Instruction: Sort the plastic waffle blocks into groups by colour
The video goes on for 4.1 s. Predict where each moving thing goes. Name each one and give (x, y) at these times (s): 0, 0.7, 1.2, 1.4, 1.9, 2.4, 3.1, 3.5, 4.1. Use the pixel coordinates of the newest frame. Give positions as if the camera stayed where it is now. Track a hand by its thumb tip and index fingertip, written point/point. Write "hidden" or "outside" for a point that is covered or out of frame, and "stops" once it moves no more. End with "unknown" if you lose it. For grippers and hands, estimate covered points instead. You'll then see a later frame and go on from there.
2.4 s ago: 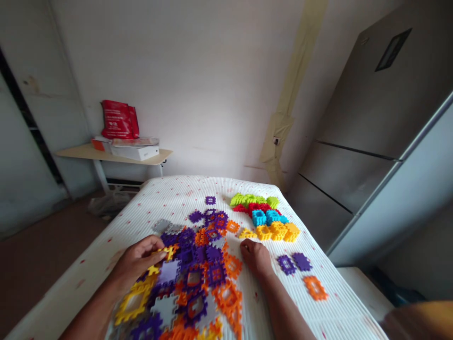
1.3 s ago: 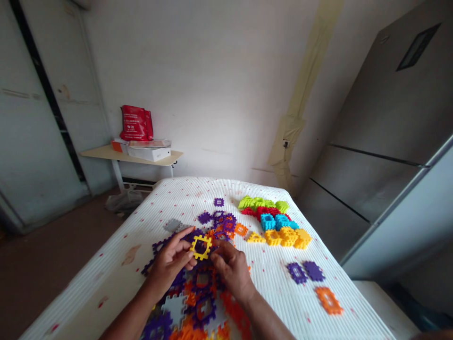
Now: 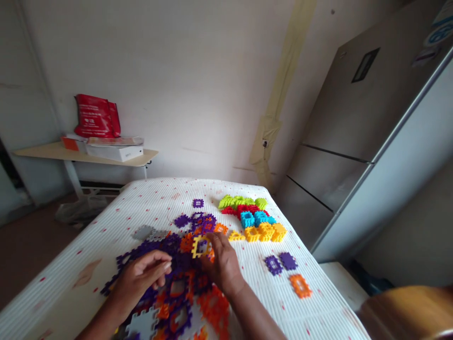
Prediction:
yellow open-frame waffle block: (100, 329) (100, 329) (100, 329) (100, 329) (100, 329) (100, 329) (100, 329) outside outside
left hand: (169, 261)/(169, 263) (164, 259)/(164, 260) (165, 261)/(164, 262) (161, 257)/(162, 258) (137, 250)/(136, 252) (101, 308)/(90, 314) (104, 312)/(97, 314) (109, 328)/(108, 317) (98, 338)/(91, 335)
right hand: (206, 256)/(205, 235) (258, 237)/(253, 230) (252, 244)/(249, 248) (248, 249)/(246, 252) (249, 247)/(244, 247) (249, 247)/(246, 249) (247, 247)/(246, 253) stops

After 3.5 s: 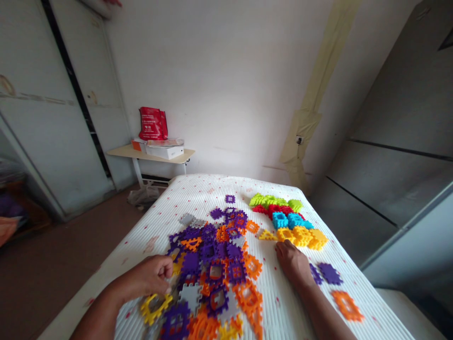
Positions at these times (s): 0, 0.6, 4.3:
yellow open-frame waffle block: (156, 306) (159, 304) (285, 232)
left hand: (167, 289)/(166, 281) (160, 294)/(156, 291) (179, 232)/(174, 234)

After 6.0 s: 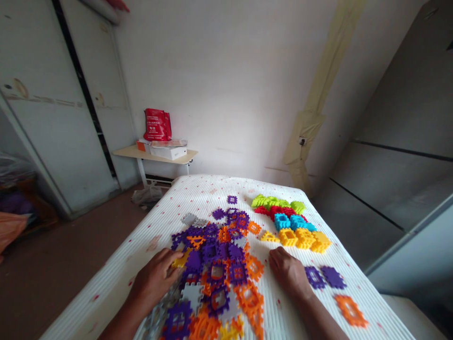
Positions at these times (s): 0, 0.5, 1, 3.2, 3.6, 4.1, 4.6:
solid yellow waffle block: (181, 260) (181, 249) (194, 244) (322, 236) stops
yellow open-frame waffle block: hidden hidden hidden (184, 258) (184, 258) (183, 260) (189, 248)
left hand: (177, 265)/(182, 257) (175, 253)/(174, 248) (191, 249)/(186, 252) (176, 229)/(175, 233) (182, 260)/(174, 269) (177, 267)/(188, 256) (184, 257)/(186, 256)
right hand: (273, 256)/(273, 265) (271, 255)/(273, 264) (232, 262)/(230, 251) (324, 240)/(328, 234) (282, 236)/(278, 235) (246, 260)/(246, 267) (247, 260)/(245, 267)

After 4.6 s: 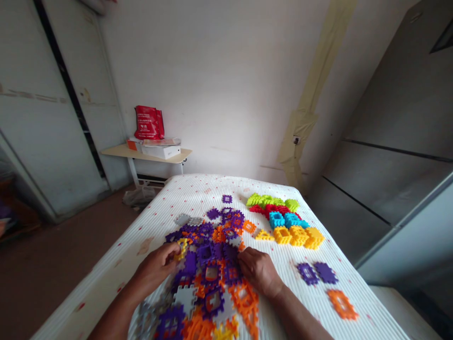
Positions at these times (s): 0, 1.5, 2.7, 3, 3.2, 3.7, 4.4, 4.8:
yellow open-frame waffle block: (182, 249) (210, 269) (282, 230) stops
left hand: (177, 259)/(179, 258) (202, 267)/(207, 264) (202, 261)/(201, 259) stops
right hand: (241, 259)/(240, 266) (213, 283)/(214, 267) (283, 236)/(284, 232) (281, 236)/(281, 232) (283, 237)/(281, 233) (284, 237)/(281, 234) (286, 247)/(283, 251) (286, 244)/(283, 249)

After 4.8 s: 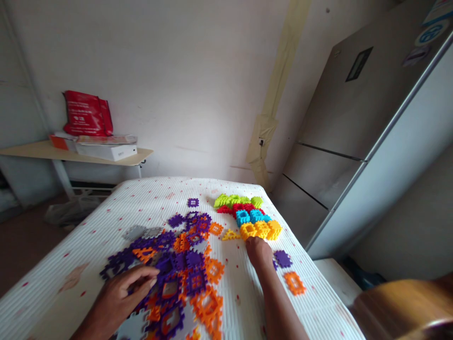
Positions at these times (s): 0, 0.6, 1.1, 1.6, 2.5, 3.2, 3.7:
yellow window waffle block: outside outside outside outside hidden (217, 264) (230, 260)
left hand: (154, 281)/(157, 278) (154, 279)/(156, 275) (139, 268)/(137, 266) (106, 262)/(104, 261) (121, 264)/(121, 263) stops
right hand: (251, 241)/(249, 245) (251, 241)/(248, 245) (232, 241)/(228, 235) (227, 243)/(223, 248) outside (222, 248)/(219, 256) (234, 251)/(238, 247)

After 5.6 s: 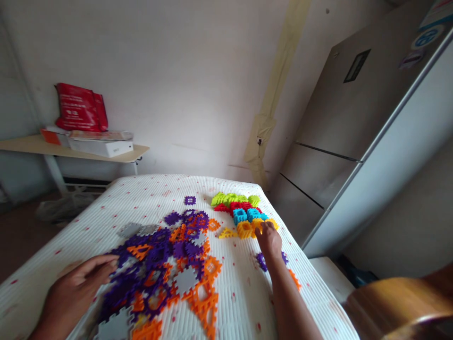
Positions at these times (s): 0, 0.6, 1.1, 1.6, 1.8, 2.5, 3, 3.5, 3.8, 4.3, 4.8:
yellow window waffle block: hidden hidden (138, 326) (138, 326) (138, 326) (145, 322) (140, 315) (188, 256) (190, 254) (189, 259) (186, 263)
orange window waffle block: (147, 332) (147, 332) (148, 338) outside outside outside outside outside outside outside hidden
left hand: (118, 260)/(117, 260) (115, 261)/(117, 259) (116, 260)/(118, 260) (116, 260)/(118, 260) (117, 261)/(118, 260) (116, 261)/(118, 260) (116, 261)/(118, 260) (121, 262)/(125, 260) (153, 258)/(160, 256) (180, 253)/(186, 246) (180, 260)/(185, 251)
right hand: (260, 228)/(260, 228) (162, 321)/(156, 332) (151, 315)/(152, 318) (149, 315)/(157, 316) (150, 314)/(156, 316) (148, 337)/(153, 312) (156, 310)/(158, 316) (197, 248)/(192, 253) (199, 244)/(195, 248) (195, 251)/(189, 253) (194, 252)/(196, 246)

